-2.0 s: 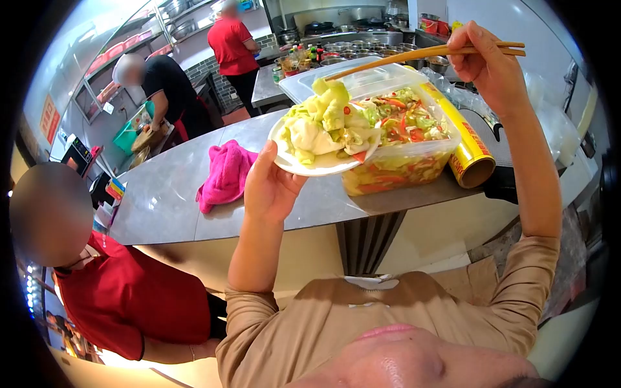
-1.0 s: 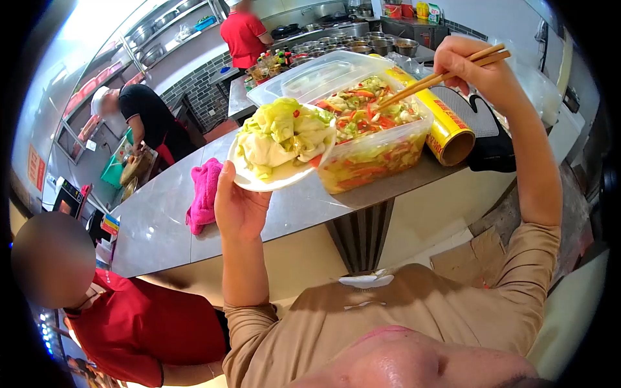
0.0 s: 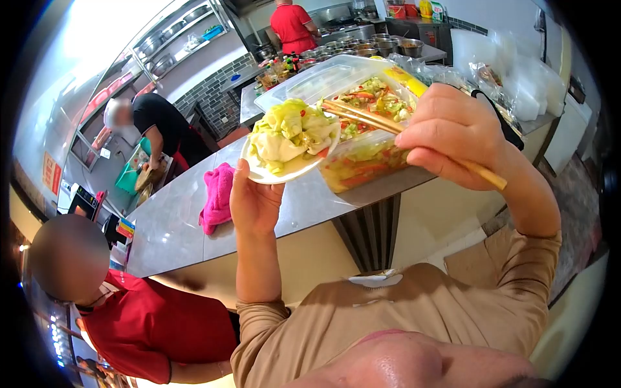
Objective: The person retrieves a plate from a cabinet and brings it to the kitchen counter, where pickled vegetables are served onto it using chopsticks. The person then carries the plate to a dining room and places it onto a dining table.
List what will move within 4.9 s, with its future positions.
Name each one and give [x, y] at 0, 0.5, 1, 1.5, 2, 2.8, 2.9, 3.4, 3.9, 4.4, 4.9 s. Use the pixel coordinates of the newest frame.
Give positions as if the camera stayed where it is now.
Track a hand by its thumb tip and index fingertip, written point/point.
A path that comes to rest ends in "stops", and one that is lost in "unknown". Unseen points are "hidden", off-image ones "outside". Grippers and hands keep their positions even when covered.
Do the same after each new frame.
small white plate of pickled cabbage: [291, 145] [290, 143] [276, 153] [251, 193] [229, 233] [213, 244] [210, 244] [213, 249] [225, 299] [227, 379] outside
pair of wooden chopsticks: [408, 134] [388, 149] [422, 82] [423, 105] [438, 92] [438, 92] [438, 92] [438, 92] [438, 92] [438, 92] hidden
left hand: [239, 162]/[258, 143] [239, 160]/[256, 143] [227, 172]/[242, 153] [207, 213]/[221, 191] [195, 255]/[207, 235] [185, 265]/[193, 248] [181, 264]/[194, 246] [184, 272]/[195, 252] [203, 332]/[205, 307] outside outside
right hand: [416, 151]/[412, 139] [415, 190]/[409, 165] [420, 65]/[421, 66] [418, 100]/[425, 102] [469, 143]/[468, 127] [285, 133]/[275, 116] [288, 131]/[275, 114] [293, 135]/[285, 125] [294, 135]/[294, 132] [277, 258]/[272, 256] [282, 383]/[279, 378]

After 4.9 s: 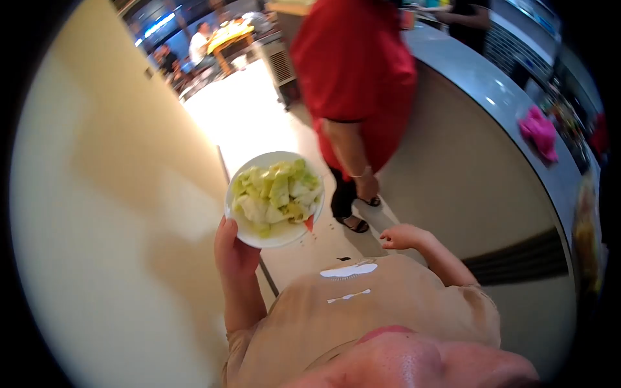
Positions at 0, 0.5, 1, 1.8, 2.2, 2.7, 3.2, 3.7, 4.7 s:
small white plate of pickled cabbage: [275, 199] [257, 197] [248, 207] [201, 191] [166, 133] [145, 110] [134, 115] [119, 142] [96, 190]
left hand: [228, 222]/[245, 199] [227, 218]/[236, 203] [227, 232]/[231, 214] [184, 215]/[190, 199] [151, 151]/[157, 144] [136, 121]/[141, 119] [129, 123]/[132, 125] [115, 147]/[118, 150] [95, 193]/[97, 197]
right hand: [385, 249]/[382, 240] [355, 232]/[352, 227] [354, 188]/[352, 183] [404, 207]/[406, 211] [300, 110]/[302, 112] [161, 95]/[160, 100] [139, 100]/[139, 106] [120, 133]/[121, 137] [95, 183]/[96, 186]

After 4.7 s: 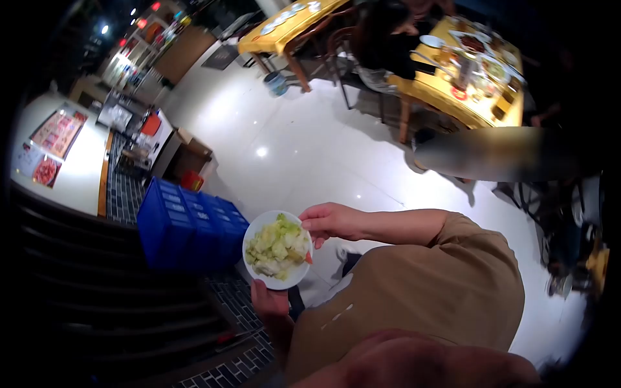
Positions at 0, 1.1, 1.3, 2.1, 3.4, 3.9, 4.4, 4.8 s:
small white plate of pickled cabbage: [278, 249] [185, 84] [182, 84] [170, 66] [157, 69] [148, 77] [136, 90] [127, 102]
left hand: [266, 276]/[264, 261] [178, 91]/[183, 90] [175, 91]/[179, 89] [167, 70]/[169, 70] [155, 70]/[156, 71] [146, 80]/[147, 80] [135, 92]/[136, 93] [126, 103]/[127, 104]
right hand: [305, 222]/[297, 227] [194, 74]/[193, 78] [189, 75]/[188, 79] [175, 59]/[175, 62] [160, 65]/[159, 67] [150, 73]/[149, 75] [136, 88]/[136, 89] [127, 99]/[127, 101]

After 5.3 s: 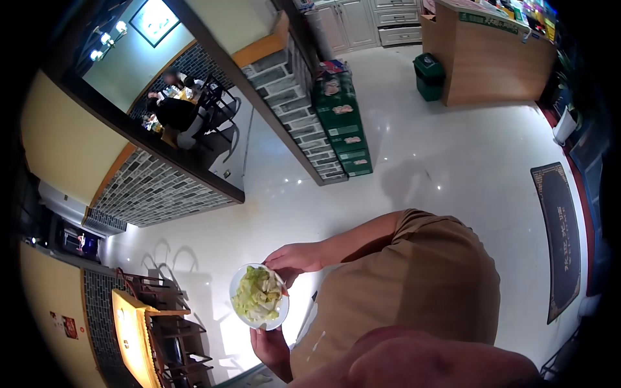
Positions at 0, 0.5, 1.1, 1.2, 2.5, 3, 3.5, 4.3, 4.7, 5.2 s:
small white plate of pickled cabbage: [259, 297] [163, 267] [126, 254] [119, 254] [94, 242] [89, 240] [85, 244] stops
left hand: [257, 327]/[256, 310] [162, 285]/[166, 279] [124, 265]/[128, 261] [117, 263]/[121, 261] [92, 246]/[94, 245] [89, 245]/[91, 244] [84, 247]/[85, 246] stops
right hand: [269, 265]/[262, 273] [163, 247]/[164, 254] [126, 240]/[127, 245] [119, 240]/[120, 245] [94, 235]/[95, 238] [89, 235]/[89, 237] [85, 239]/[86, 241] [83, 240]/[84, 241] stops

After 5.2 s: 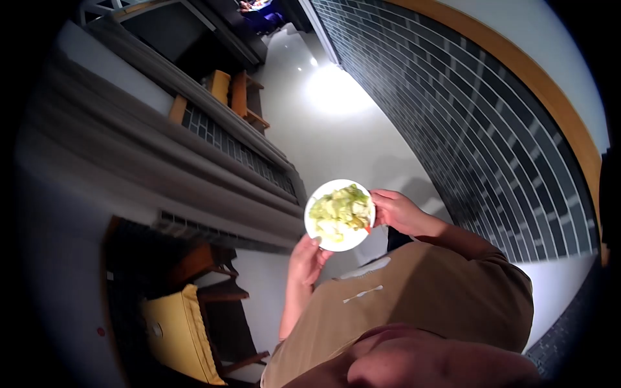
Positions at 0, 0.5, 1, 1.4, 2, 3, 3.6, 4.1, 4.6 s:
small white plate of pickled cabbage: [340, 215] [271, 88] [263, 47] [263, 31] [255, 22] [258, 12] [259, 7] stops
left hand: [316, 240]/[323, 228] [259, 100]/[265, 99] [254, 52]/[258, 52] [256, 33]/[259, 34] [250, 24]/[252, 25] [254, 13]/[256, 14] [256, 8]/[257, 8] stops
right hand: [372, 194]/[359, 201] [287, 72]/[282, 79] [274, 39]/[271, 43] [273, 26]/[270, 29] [262, 19]/[261, 21] [263, 9]/[262, 11] [263, 4]/[263, 6] stops

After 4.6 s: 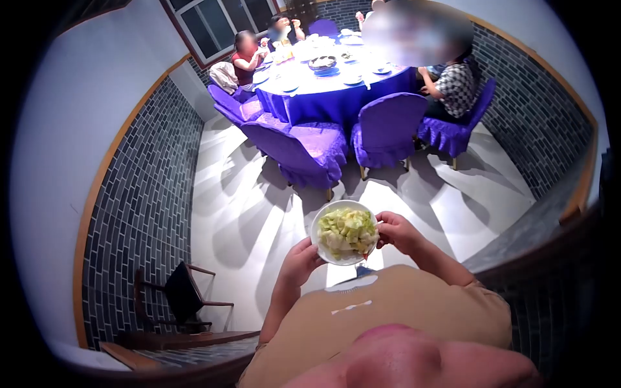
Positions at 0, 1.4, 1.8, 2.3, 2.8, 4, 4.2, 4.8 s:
small white plate of pickled cabbage: [344, 233] [305, 66] [296, 67] [318, 52] [360, 56] [365, 55] stops
left hand: [317, 246]/[326, 239] [255, 100]/[255, 102] [252, 107]/[252, 110] [268, 82]/[270, 84] [271, 85]/[272, 88] [280, 85]/[280, 87] stops
right hand: [376, 227]/[370, 226] [313, 65]/[312, 67] [302, 66]/[301, 68] [326, 53]/[326, 54] [363, 60]/[363, 60] [366, 60]/[366, 62] [358, 59]/[359, 61] [352, 61]/[354, 62]

